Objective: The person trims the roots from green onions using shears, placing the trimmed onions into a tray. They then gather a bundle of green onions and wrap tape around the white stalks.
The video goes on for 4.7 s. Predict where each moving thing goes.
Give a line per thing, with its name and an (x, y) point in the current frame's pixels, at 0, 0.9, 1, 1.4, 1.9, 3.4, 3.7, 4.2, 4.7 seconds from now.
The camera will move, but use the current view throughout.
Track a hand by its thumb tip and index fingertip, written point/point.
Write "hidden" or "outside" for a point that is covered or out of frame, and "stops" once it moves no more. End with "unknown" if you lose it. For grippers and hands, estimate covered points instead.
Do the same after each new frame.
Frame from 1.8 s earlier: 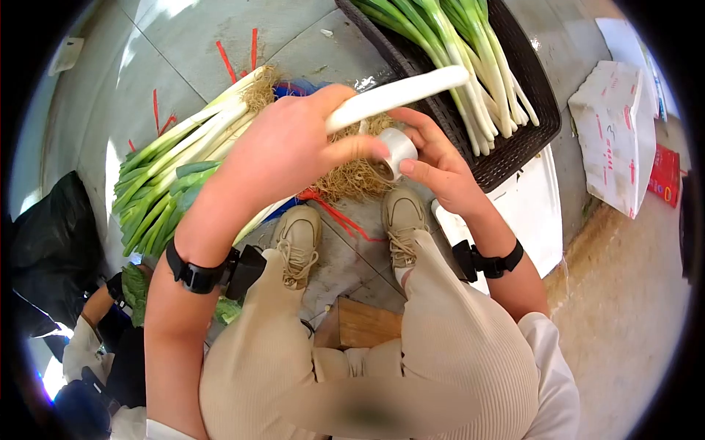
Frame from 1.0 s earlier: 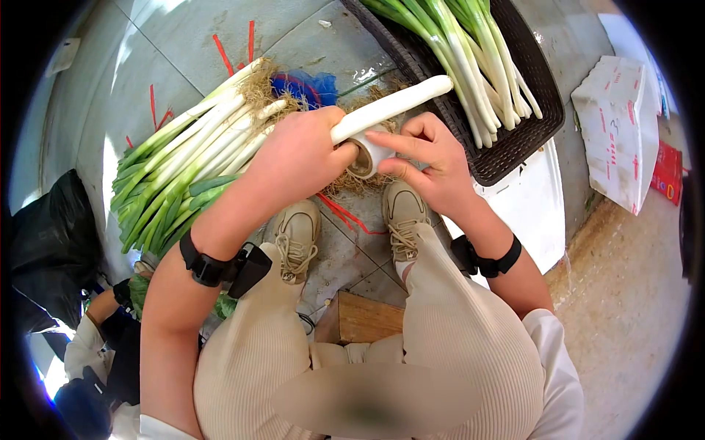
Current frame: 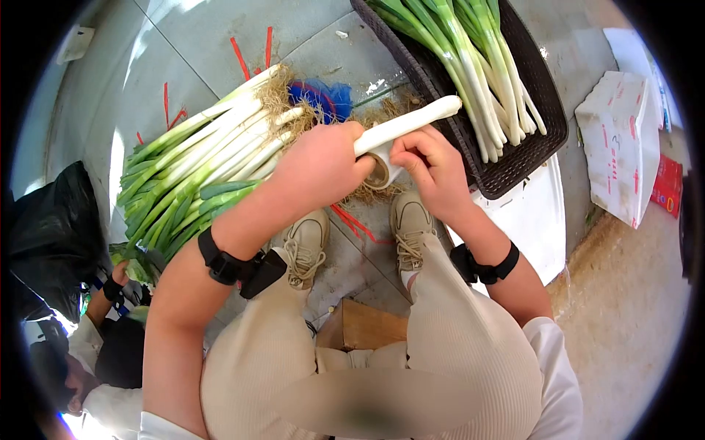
pair of trimmed green onions: (359, 144) (348, 134) (351, 136) (357, 139) (342, 127) hidden hidden hidden outside
roll of clear tape: (381, 168) (378, 151) (379, 154) (380, 159) (373, 140) hidden hidden hidden outside
left hand: (369, 157)/(353, 151) (361, 143)/(345, 136) (364, 146)/(347, 137) (362, 150)/(351, 138) (355, 136)/(337, 128) unknown
right hand: (396, 155)/(396, 151) (412, 141)/(413, 154) (399, 141)/(409, 160) (393, 159)/(408, 169) (410, 162)/(421, 174) unknown

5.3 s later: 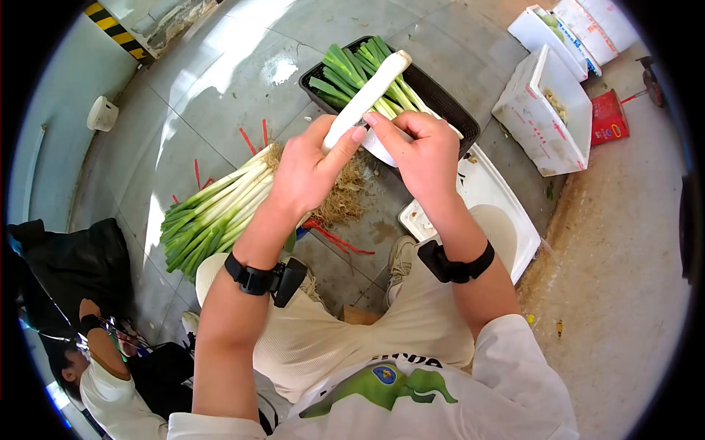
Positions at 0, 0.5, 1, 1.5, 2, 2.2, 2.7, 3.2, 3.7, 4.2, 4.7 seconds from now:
pair of trimmed green onions: (334, 136) (338, 148) (356, 129) (365, 180) (374, 193) (375, 189) (372, 158) (361, 152) (362, 142) (374, 157) (381, 138)
roll of clear tape: (381, 144) (383, 157) (386, 144) (406, 185) (417, 200) (417, 197) (416, 171) (410, 164) (418, 143) stops
left hand: (362, 130)/(346, 125) (369, 142)/(352, 137) (345, 121)/(355, 151) (378, 147)/(375, 192) (384, 163)/(389, 191) (387, 164)/(394, 190) (387, 167)/(388, 130) (379, 156)/(381, 121) (388, 150)/(386, 116) (393, 162)/(403, 137) (389, 143)/(393, 123)
right hand: (372, 118)/(393, 138) (373, 130)/(391, 146) (368, 151)/(390, 129) (391, 183)/(362, 136) (402, 199)/(383, 178) (403, 193)/(385, 174) (401, 159)/(394, 133) (398, 148)/(389, 118) (402, 143)/(404, 104) (407, 153)/(403, 130) (405, 131)/(405, 113)

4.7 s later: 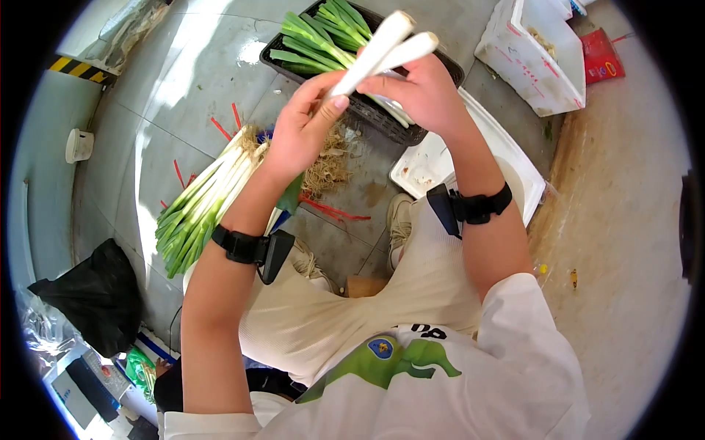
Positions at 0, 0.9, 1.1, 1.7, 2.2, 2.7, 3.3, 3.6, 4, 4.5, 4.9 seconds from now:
pair of trimmed green onions: (336, 96) (321, 94) (321, 95) (327, 124) (306, 116) (306, 113) (303, 103) (299, 101) (303, 102) stops
roll of clear tape: (382, 87) (371, 88) (378, 86) (363, 130) (359, 110) (372, 107) (370, 96) (379, 116) (388, 120) (380, 114) (368, 113)
left hand: (345, 99)/(348, 76) (334, 88)/(334, 89) (337, 88)/(338, 99) (352, 142)/(350, 130) (330, 115)/(322, 73) (323, 108)/(329, 78) (324, 101)/(332, 75) (309, 98)/(315, 68) (311, 98)/(322, 66) (310, 101)/(321, 67) (330, 99)/(310, 70)
right hand: (361, 82)/(359, 63) (351, 86)/(357, 61) (358, 89)/(358, 56) (339, 125)/(326, 99) (347, 82)/(341, 64) (362, 102)/(351, 74) (358, 89)/(348, 76) (362, 95)/(354, 92) (368, 91)/(357, 77) (373, 75)/(347, 78) (363, 75)/(335, 82)

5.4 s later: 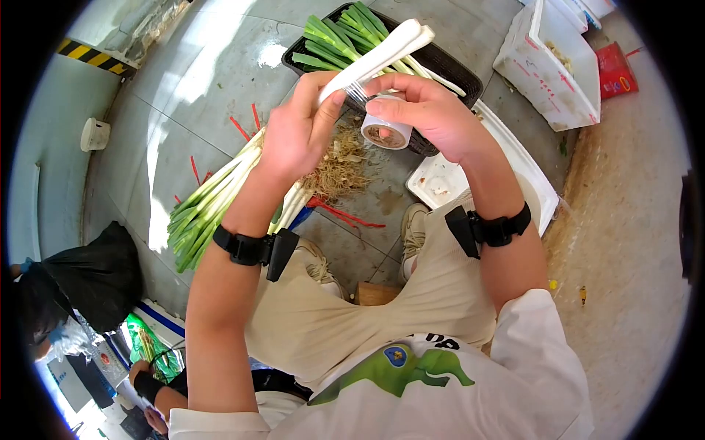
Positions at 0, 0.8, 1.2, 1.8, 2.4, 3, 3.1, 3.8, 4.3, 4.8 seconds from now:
pair of trimmed green onions: (327, 95) (325, 124) (334, 109) (367, 119) (396, 151) (357, 165) (354, 171) (376, 176) (369, 155) (368, 159)
roll of clear tape: (387, 124) (381, 118) (378, 116) (413, 127) (442, 143) (404, 162) (402, 162) (435, 166) (424, 156) (431, 150)
left hand: (342, 90)/(335, 77) (338, 87)/(349, 110) (344, 103)/(339, 87) (369, 119)/(370, 92) (395, 126)/(405, 137) (369, 163)/(359, 128) (368, 164)/(355, 133) (364, 162)/(378, 156) (374, 164)/(353, 127) (374, 167)/(358, 129)
right hand: (374, 102)/(360, 92) (356, 120)/(338, 86) (353, 106)/(346, 80) (402, 128)/(390, 78) (420, 134)/(398, 103) (392, 137)/(376, 111) (401, 150)/(377, 114) (414, 160)/(390, 123) (406, 137)/(392, 108) (417, 152)/(401, 98)

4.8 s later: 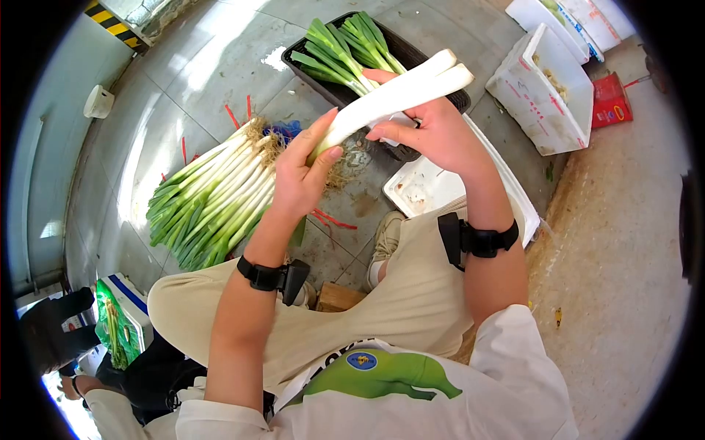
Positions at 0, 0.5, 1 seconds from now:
pair of trimmed green onions: (332, 134) (347, 144) (332, 136)
roll of clear tape: (391, 129) (392, 136) (373, 142)
left hand: (338, 145)/(327, 108) (348, 149)/(354, 126) (337, 146)/(328, 108)
right hand: (376, 128)/(367, 81) (372, 130)/(366, 108) (352, 116)/(354, 111)

